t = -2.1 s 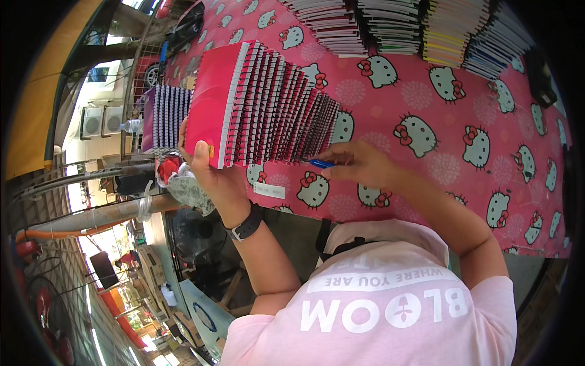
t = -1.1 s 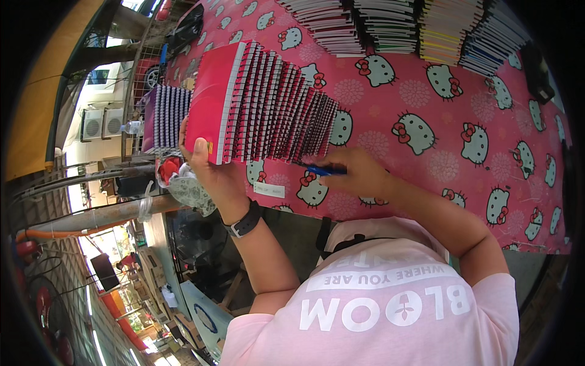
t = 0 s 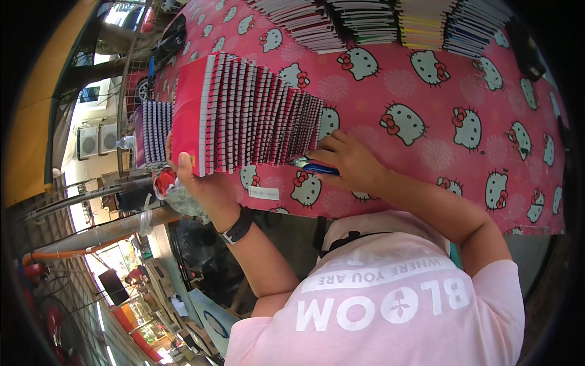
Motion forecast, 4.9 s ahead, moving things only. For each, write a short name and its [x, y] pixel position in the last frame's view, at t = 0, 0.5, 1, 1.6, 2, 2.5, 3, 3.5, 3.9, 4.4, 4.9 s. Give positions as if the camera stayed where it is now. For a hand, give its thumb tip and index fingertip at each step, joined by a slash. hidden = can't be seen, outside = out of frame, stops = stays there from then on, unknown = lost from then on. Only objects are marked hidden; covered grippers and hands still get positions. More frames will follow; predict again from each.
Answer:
blue-handled wire cutters: [315, 167] [330, 162] [327, 160] [332, 156] stops
right hand: [320, 179]/[312, 160] [320, 177]/[310, 154] [316, 177]/[309, 160] [321, 171]/[313, 151] [317, 177]/[313, 161] [322, 174]/[315, 153] [325, 167]/[316, 148] [326, 166]/[320, 149] [325, 168]/[318, 151] [328, 166]/[320, 148] [328, 166]/[323, 147]

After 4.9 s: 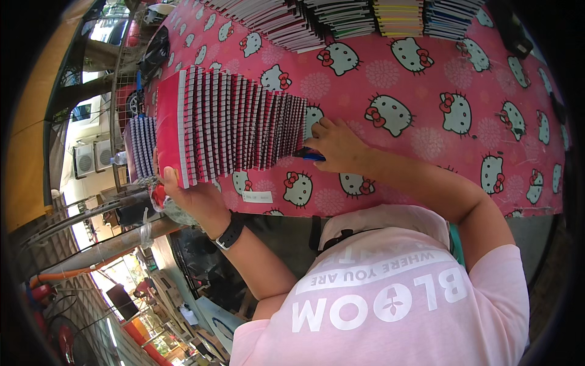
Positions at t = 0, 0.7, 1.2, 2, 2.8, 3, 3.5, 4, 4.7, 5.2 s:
stack of pink spiral notebooks: [227, 125] [226, 124] [220, 124] [213, 124] [217, 86] [210, 58] [228, 12] [218, 21] stops
blue-handled wire cutters: [311, 156] [311, 159] [313, 158] [358, 132] stops
stack of purple spiral notebooks: [141, 147] [141, 147] [141, 147] [141, 147] [141, 147] [141, 147] [141, 147] [141, 147] [193, 124] [202, 117]
left hand: [159, 172]/[162, 146] [160, 171]/[165, 147] [162, 171]/[168, 146] [250, 166]/[224, 157] [288, 127]/[269, 119] [279, 95]/[254, 88] [278, 58]/[254, 51] [239, 172]/[220, 175] [251, 145]/[238, 137] [242, 153]/[233, 145]
right hand: [318, 164]/[311, 146] [319, 166]/[313, 150] [324, 165]/[318, 150] [324, 153]/[329, 144] [305, 114]/[296, 92] [292, 86]/[284, 61] [292, 64]/[288, 36] [248, 106]/[229, 102] [255, 111]/[250, 102] [342, 119]/[329, 82]

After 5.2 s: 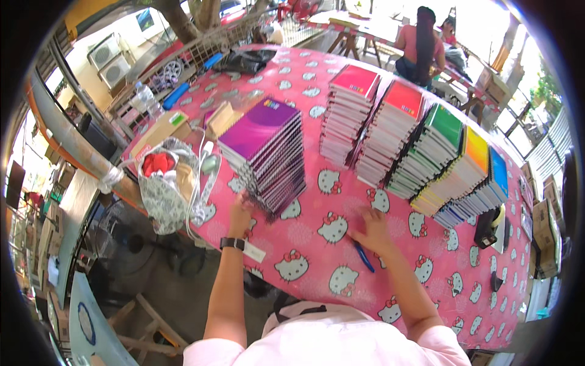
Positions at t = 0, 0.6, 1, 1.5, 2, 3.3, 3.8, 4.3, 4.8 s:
blue-handled wire cutters: [362, 254] [328, 215] [276, 181] [275, 178] [282, 178] [283, 194] [283, 190] [281, 194] [286, 195]
left hand: [249, 205]/[246, 193] [280, 149]/[251, 98] [227, 150]/[212, 134] [229, 165]/[233, 169] [229, 164]/[235, 176] [225, 164]/[236, 177] [222, 165]/[234, 177] [221, 164]/[234, 176] [209, 163]/[226, 174]
right hand: [346, 237]/[355, 208] [323, 229]/[325, 210] [281, 197]/[280, 165] [282, 192]/[282, 160] [289, 194]/[289, 169] [293, 207]/[290, 182] [294, 203]/[291, 174] [289, 210]/[287, 184] [292, 208]/[292, 186]

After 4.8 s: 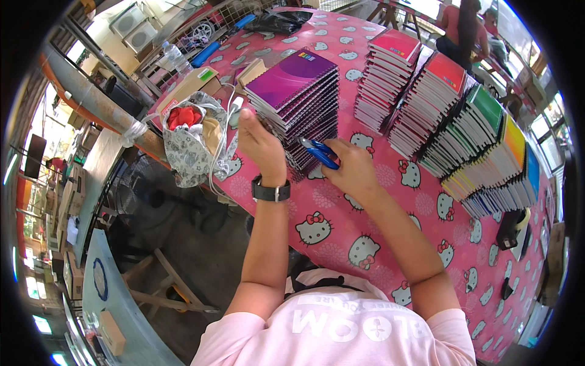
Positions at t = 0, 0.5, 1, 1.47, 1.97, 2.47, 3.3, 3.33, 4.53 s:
left hand: [241, 111]/[258, 125] [264, 148]/[275, 137] [270, 141]/[279, 142] [267, 140]/[280, 143] [264, 137]/[280, 142] [260, 136]/[278, 144] [257, 135]/[277, 138] [256, 135]/[276, 138] [266, 143]/[281, 148]

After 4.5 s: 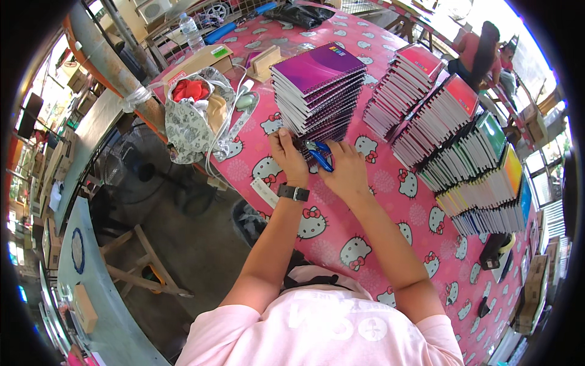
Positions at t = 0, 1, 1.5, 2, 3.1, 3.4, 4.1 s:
blue-handled wire cutters: [319, 154] [346, 183] [342, 195] [339, 193] [337, 193] [337, 191] [322, 157]
bunch of black spiral binding clippings: [296, 142] [272, 150] hidden hidden hidden hidden hidden
left hand: [277, 130]/[290, 137] [254, 137]/[267, 144] [220, 197]/[227, 201] [278, 198]/[248, 177] [240, 198]/[236, 194] [226, 196]/[217, 191] [301, 147]/[294, 139]
right hand: [324, 167]/[330, 143] [342, 194]/[347, 175] [338, 200]/[346, 183] [336, 200]/[344, 182] [334, 201]/[343, 183] [332, 198]/[339, 180] [328, 168]/[331, 147]

